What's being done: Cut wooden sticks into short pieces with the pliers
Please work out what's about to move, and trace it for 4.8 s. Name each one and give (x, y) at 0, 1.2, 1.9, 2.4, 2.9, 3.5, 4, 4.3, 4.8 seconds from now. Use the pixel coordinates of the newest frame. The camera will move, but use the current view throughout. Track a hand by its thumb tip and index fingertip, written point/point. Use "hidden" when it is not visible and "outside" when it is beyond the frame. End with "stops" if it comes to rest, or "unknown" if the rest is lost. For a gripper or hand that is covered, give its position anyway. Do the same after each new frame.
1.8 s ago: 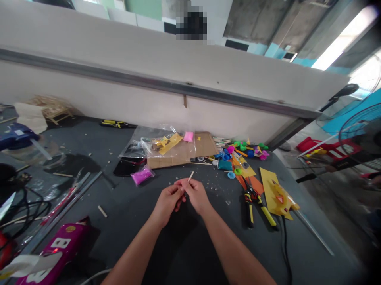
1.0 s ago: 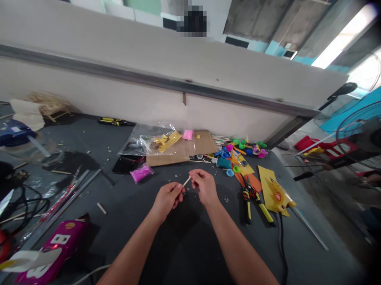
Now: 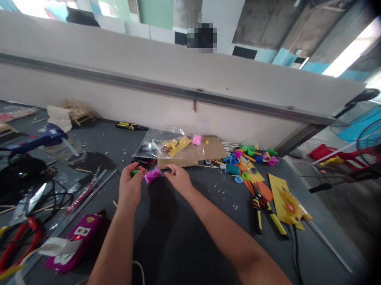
thin wooden stick: (167, 170) (161, 172) (164, 170) (164, 171) (190, 176) (226, 184) (235, 185) (246, 186) (257, 179)
small bag of magenta clay: (153, 175) (152, 174) (159, 176) (158, 177) (137, 188) stops
small green clay piece: (135, 172) hidden (154, 175) (144, 179) (133, 184) stops
right hand: (165, 174)/(165, 167) (156, 174)/(157, 173) (164, 172)/(165, 175) (162, 173)/(164, 176) unknown

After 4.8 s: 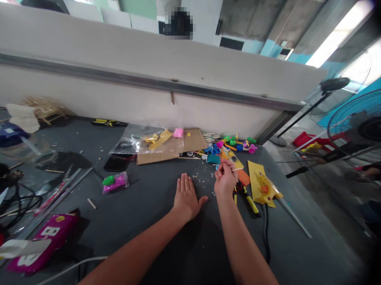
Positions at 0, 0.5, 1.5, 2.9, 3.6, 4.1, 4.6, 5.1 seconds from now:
thin wooden stick: (230, 165) (225, 172) (193, 179) (194, 176) (203, 179) (191, 173) (216, 196) (213, 197)
left hand: (206, 196)/(190, 178) (184, 179)/(185, 173) (182, 168)/(187, 168) (182, 168)/(186, 168) (182, 169)/(187, 169) (182, 171)/(189, 166) stops
right hand: (224, 163)/(223, 162) (214, 171)/(212, 169) (198, 190)/(195, 184) (199, 189)/(196, 181) (208, 185)/(208, 185) (195, 177)/(196, 174) (222, 198)/(221, 200) (219, 199)/(217, 199)

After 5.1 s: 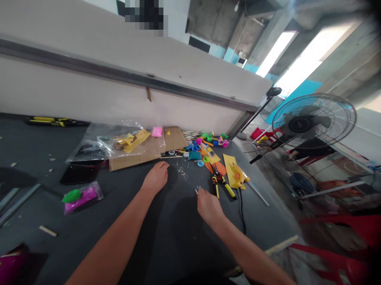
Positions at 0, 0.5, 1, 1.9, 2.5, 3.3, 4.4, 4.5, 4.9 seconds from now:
thin wooden stick: (197, 192) (183, 178) (180, 166) (176, 167) (168, 165) (164, 168) (164, 168) (164, 169) (148, 147)
left hand: (166, 170)/(171, 165) (166, 171)/(171, 166) (166, 170)/(171, 164) (171, 167)/(172, 163) (161, 160)/(161, 162) (158, 159)/(157, 163) (158, 160)/(159, 163) (158, 160)/(159, 163) (153, 146)/(153, 145)
right hand: (203, 192)/(201, 193) (189, 181)/(187, 180) (184, 168)/(183, 170) (180, 168)/(177, 170) (185, 165)/(182, 167) (173, 175)/(173, 165) (190, 186)/(182, 183) (190, 185)/(183, 183) (190, 176)/(187, 176)

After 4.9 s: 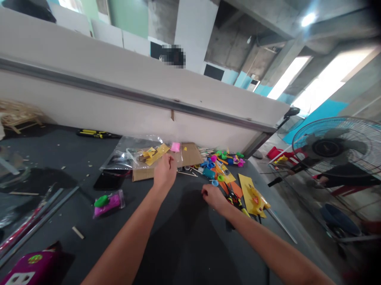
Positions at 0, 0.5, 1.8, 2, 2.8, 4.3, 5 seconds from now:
thin wooden stick: (170, 162) hidden (164, 172) (173, 174) (184, 196) (195, 195) (193, 200)
black and yellow cutting pliers: (235, 201) (235, 201) (235, 201) (235, 201) (234, 202) (205, 197) (205, 197)
left hand: (175, 161)/(174, 160) (162, 148)/(158, 140) (164, 158)/(165, 155) (172, 166)/(173, 160) (186, 204)/(186, 204) (175, 200)/(174, 212) (184, 209)/(183, 211)
right hand: (206, 193)/(202, 193) (162, 144)/(165, 144) (176, 173)/(172, 173) (174, 180)/(171, 181) (231, 210)/(242, 202) (199, 192)/(195, 192) (198, 197)/(193, 196)

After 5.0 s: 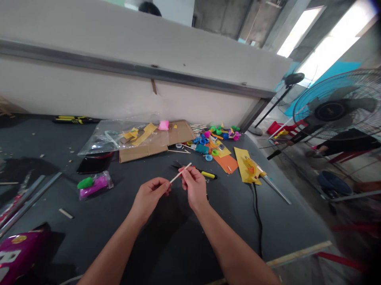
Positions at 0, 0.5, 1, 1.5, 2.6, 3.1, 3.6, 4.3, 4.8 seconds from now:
thin wooden stick: (180, 173) (161, 173) (160, 175) (163, 176) (164, 179) stops
black and yellow cutting pliers: (197, 172) (190, 174) (195, 180) (187, 194) stops
left hand: (170, 183)/(171, 186) (163, 180)/(165, 177) (160, 181)/(164, 182) (162, 181)/(164, 183) (161, 180)/(165, 184) (163, 181)/(164, 181) (163, 181)/(166, 184) (164, 182)/(164, 181) (163, 181)/(166, 184)
right hand: (185, 170)/(180, 170) (185, 184)/(192, 166) (195, 190)/(193, 183) (192, 207)/(187, 189) (193, 207)/(188, 192) (192, 208)/(187, 194) (192, 206)/(188, 192) (191, 208)/(186, 191) (192, 206)/(187, 188)

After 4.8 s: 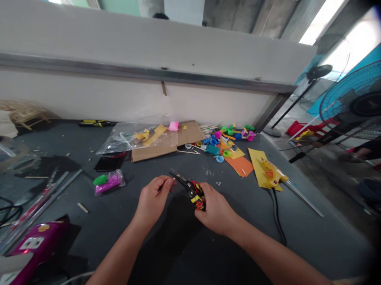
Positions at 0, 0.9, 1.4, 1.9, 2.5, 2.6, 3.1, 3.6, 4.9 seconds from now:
right hand: (201, 209)/(196, 189) (200, 209)/(194, 188) (201, 209)/(194, 190) (201, 210)/(194, 190) (199, 212)/(198, 199) (198, 212)/(197, 199) (199, 211)/(195, 193) stops

